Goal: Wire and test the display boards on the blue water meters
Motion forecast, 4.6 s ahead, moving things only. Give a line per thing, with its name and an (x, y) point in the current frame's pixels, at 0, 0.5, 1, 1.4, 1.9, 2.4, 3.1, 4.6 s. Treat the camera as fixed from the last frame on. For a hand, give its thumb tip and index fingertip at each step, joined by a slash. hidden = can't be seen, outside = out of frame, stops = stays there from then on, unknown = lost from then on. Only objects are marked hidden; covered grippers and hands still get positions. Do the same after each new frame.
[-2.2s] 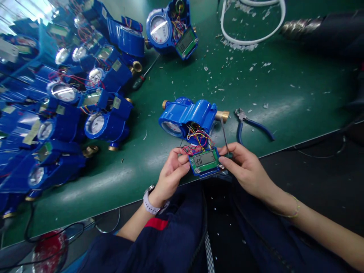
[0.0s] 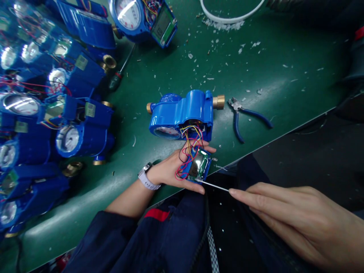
thin screwdriver with green handle: (223, 189) (221, 188) (221, 189) (223, 190) (224, 188) (226, 190) (225, 189) (210, 180)
left hand: (201, 194)/(212, 143) (202, 195)/(210, 142) (204, 195)/(212, 146) (210, 193)/(214, 150) (214, 189)/(213, 151) (215, 187)/(214, 151) (215, 187)/(216, 152) (213, 186)/(211, 148)
right hand: (260, 208)/(229, 194) (257, 207)/(227, 195) (263, 209)/(228, 196) (267, 213)/(226, 194) (275, 213)/(229, 193) (281, 214)/(230, 190) (277, 207)/(228, 191) (235, 192)/(210, 180)

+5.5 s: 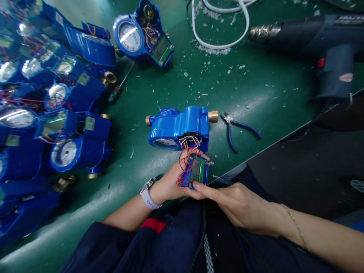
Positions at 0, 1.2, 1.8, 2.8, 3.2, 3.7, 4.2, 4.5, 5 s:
left hand: (208, 193)/(207, 159) (206, 210)/(205, 151) (204, 209)/(203, 152) (204, 204)/(206, 156) (206, 204)/(208, 158) (207, 201)/(207, 156) (208, 195)/(203, 156) (207, 197)/(201, 160) (209, 205)/(204, 163)
right hand: (218, 199)/(192, 184) (222, 196)/(204, 197) (212, 196)/(201, 199) (225, 193)/(205, 192) (224, 194)/(205, 197) (215, 193)/(200, 191) (214, 195)/(193, 180) (212, 197)/(193, 182) (214, 191)/(196, 179)

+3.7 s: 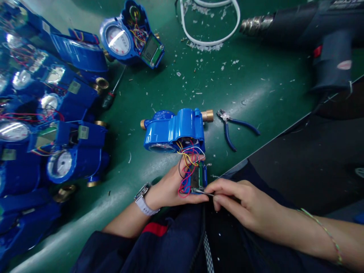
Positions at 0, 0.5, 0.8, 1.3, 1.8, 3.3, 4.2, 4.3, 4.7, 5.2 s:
thin screwdriver with green handle: (209, 195) (208, 194) (208, 193) (208, 192) (209, 193) (210, 192) (216, 184) (217, 183) (220, 179) (225, 179)
left hand: (207, 203)/(204, 157) (207, 197)/(200, 157) (207, 200)/(198, 161) (210, 207)/(202, 164) (208, 203)/(203, 163) (210, 203)/(200, 163) (209, 204)/(196, 164) (210, 205)/(196, 166) (208, 205)/(198, 162) (204, 212)/(202, 160)
right hand: (215, 194)/(200, 194) (213, 196)/(191, 183) (212, 199)/(191, 185) (213, 193)/(194, 182) (221, 196)/(194, 181) (219, 195)/(194, 181) (211, 195)/(189, 185) (210, 193)/(190, 181) (224, 177)/(210, 168) (227, 188)/(220, 186)

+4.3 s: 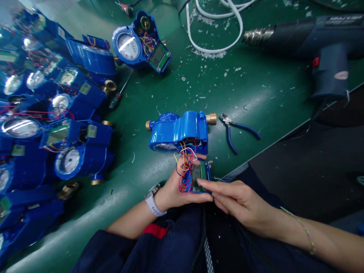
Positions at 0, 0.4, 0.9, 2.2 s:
thin screwdriver with green handle: (220, 184) (223, 179) (228, 181) (197, 191)
left hand: (212, 205)/(200, 167) (210, 205)/(202, 162) (206, 211)/(206, 161) (208, 215)/(211, 157)
right hand: (213, 194)/(193, 182) (227, 178)/(213, 169) (230, 189)/(222, 188) (216, 192)/(198, 191)

